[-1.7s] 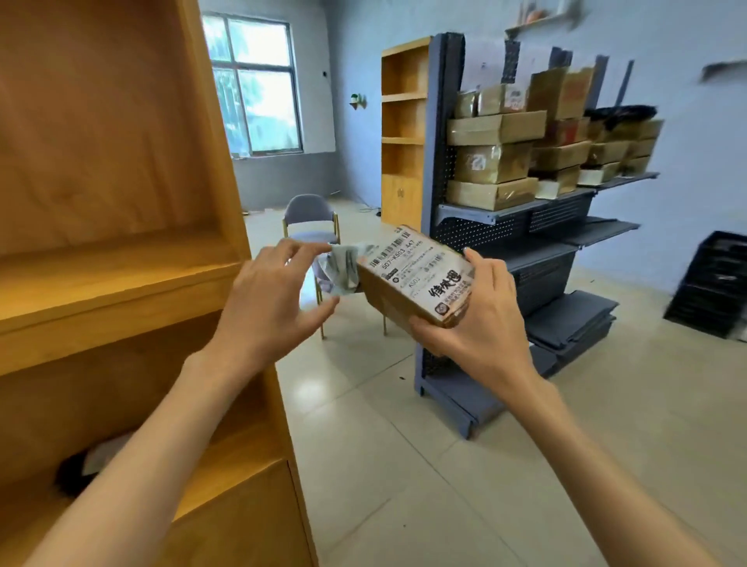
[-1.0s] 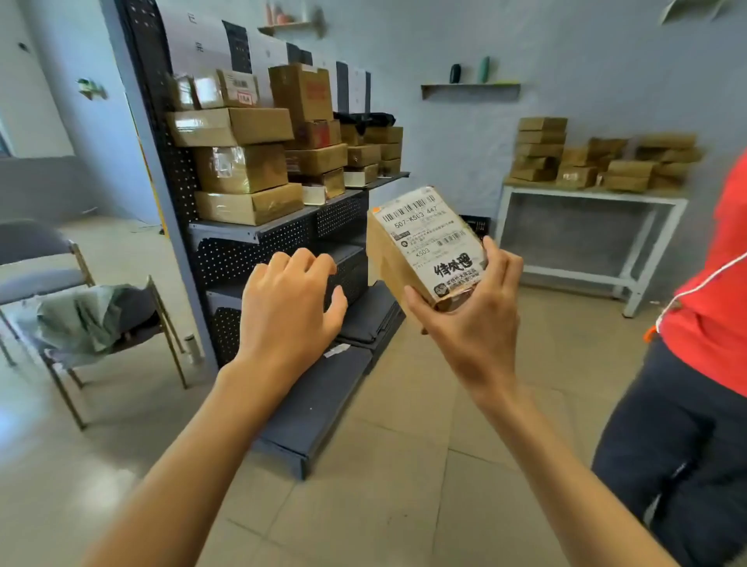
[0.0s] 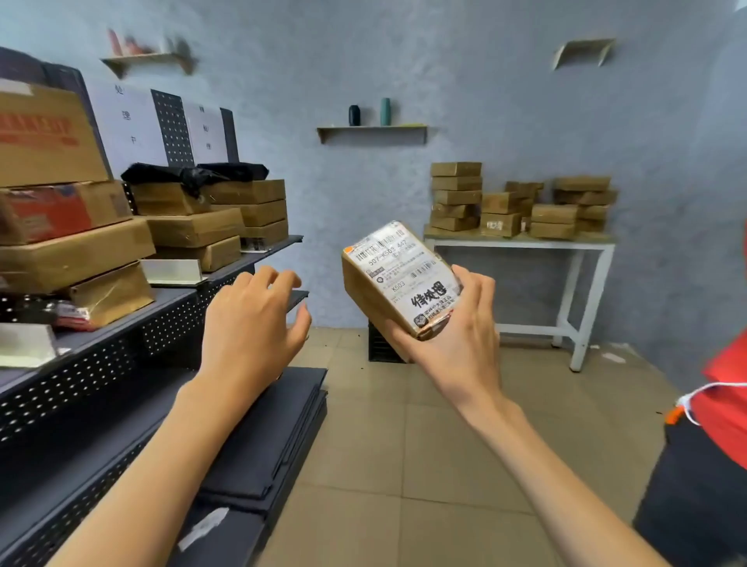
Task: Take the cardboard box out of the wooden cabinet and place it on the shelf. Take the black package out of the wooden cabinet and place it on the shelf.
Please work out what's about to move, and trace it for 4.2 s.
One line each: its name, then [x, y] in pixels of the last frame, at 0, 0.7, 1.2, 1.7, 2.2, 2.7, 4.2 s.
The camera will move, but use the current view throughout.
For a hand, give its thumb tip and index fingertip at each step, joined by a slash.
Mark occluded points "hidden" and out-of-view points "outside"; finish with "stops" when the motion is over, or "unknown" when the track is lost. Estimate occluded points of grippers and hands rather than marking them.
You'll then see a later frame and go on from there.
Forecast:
small cardboard box with white label: [400, 282] [367, 217] [348, 200] [325, 175] [295, 159] [261, 146] [276, 157]
left hand: [299, 303]/[288, 291] [322, 226]/[318, 217] [321, 205]/[315, 204] [311, 184]/[303, 182] [286, 170]/[279, 168] [257, 153]/[253, 150] [270, 168]/[263, 167]
right hand: [386, 326]/[448, 264] [361, 233]/[386, 208] [345, 212]/[363, 195] [325, 185]/[337, 171] [296, 168]/[305, 156] [261, 152]/[269, 141] [274, 169]/[272, 164]

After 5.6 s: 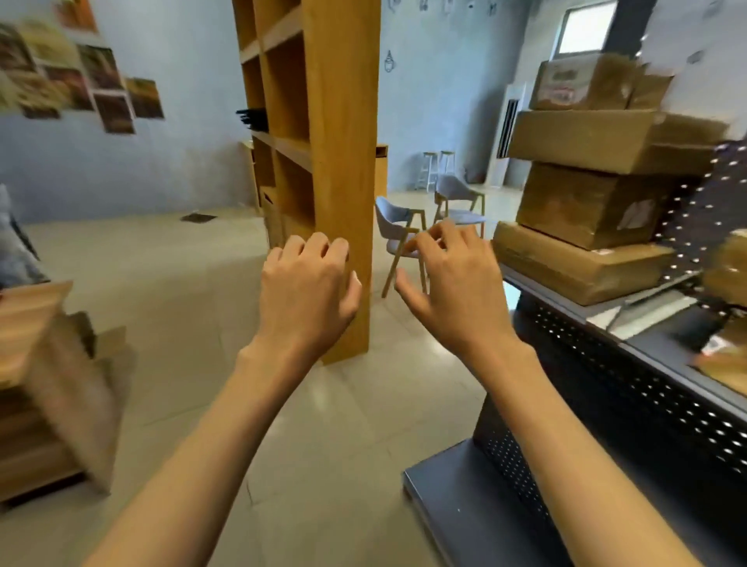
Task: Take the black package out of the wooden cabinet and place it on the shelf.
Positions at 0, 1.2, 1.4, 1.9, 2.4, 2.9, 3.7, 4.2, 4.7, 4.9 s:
black plastic package with white label: hidden hidden hidden hidden [308, 211] [308, 211] [308, 211] [321, 226] [313, 225] [304, 222]
left hand: [350, 277]/[335, 266] [212, 183]/[209, 179] [214, 175]/[210, 171] [236, 165]/[234, 161] [255, 164]/[255, 162] [271, 184]/[272, 183] [299, 223]/[299, 221] [308, 229]/[308, 227] [304, 229]/[305, 227] [298, 224]/[299, 222]
right hand: [399, 269]/[412, 253] [237, 179]/[243, 175] [234, 173]/[240, 169] [251, 166]/[257, 164] [265, 169]/[270, 168] [280, 187]/[285, 186] [316, 229]/[325, 225] [328, 233]/[342, 234] [323, 235]/[330, 237] [315, 231]/[326, 233]

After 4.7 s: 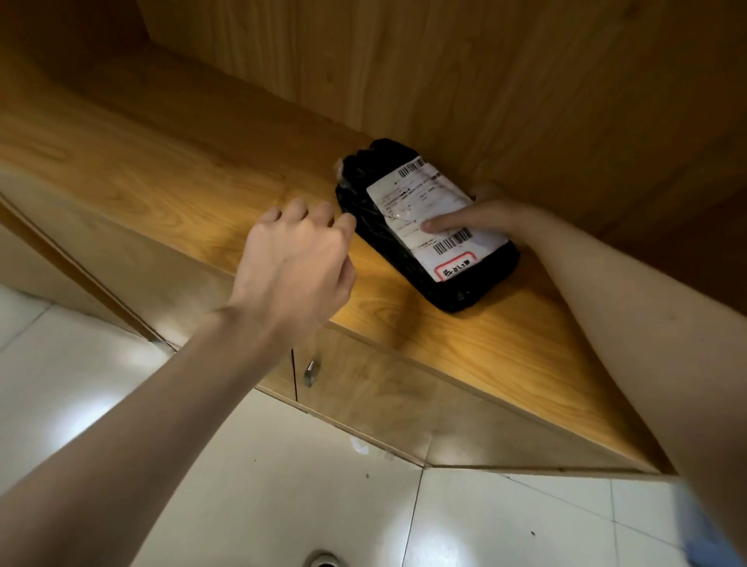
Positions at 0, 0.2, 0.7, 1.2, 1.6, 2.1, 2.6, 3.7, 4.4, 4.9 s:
black plastic package with white label: [426, 224] [429, 253] hidden hidden hidden hidden hidden hidden hidden hidden
right hand: [423, 233]/[435, 220] [429, 249]/[450, 227] unknown

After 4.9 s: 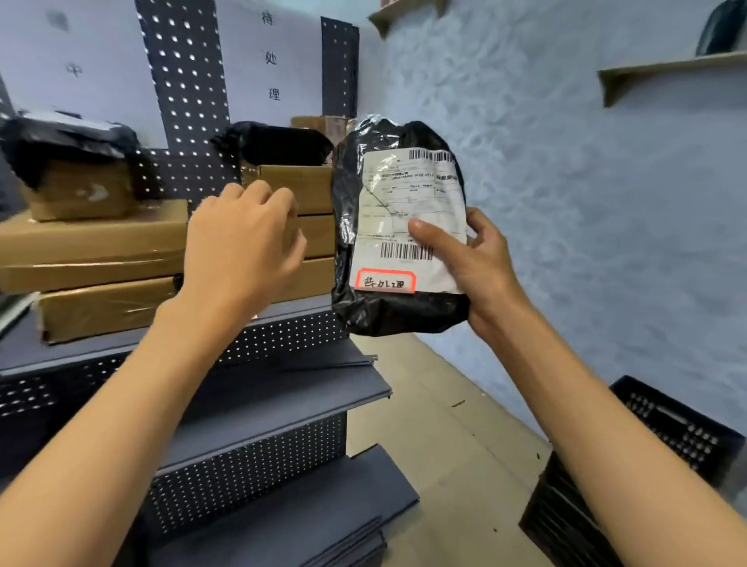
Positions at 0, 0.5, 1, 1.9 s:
black plastic package with white label: [399, 227] [329, 130] [282, 86] [277, 112]
left hand: [295, 223]/[279, 215] [262, 132]/[247, 121] [233, 63]/[223, 55] [225, 95]/[214, 86]
right hand: [409, 228]/[429, 217] [336, 127]/[348, 122] [282, 76]/[290, 79] [289, 100]/[297, 105]

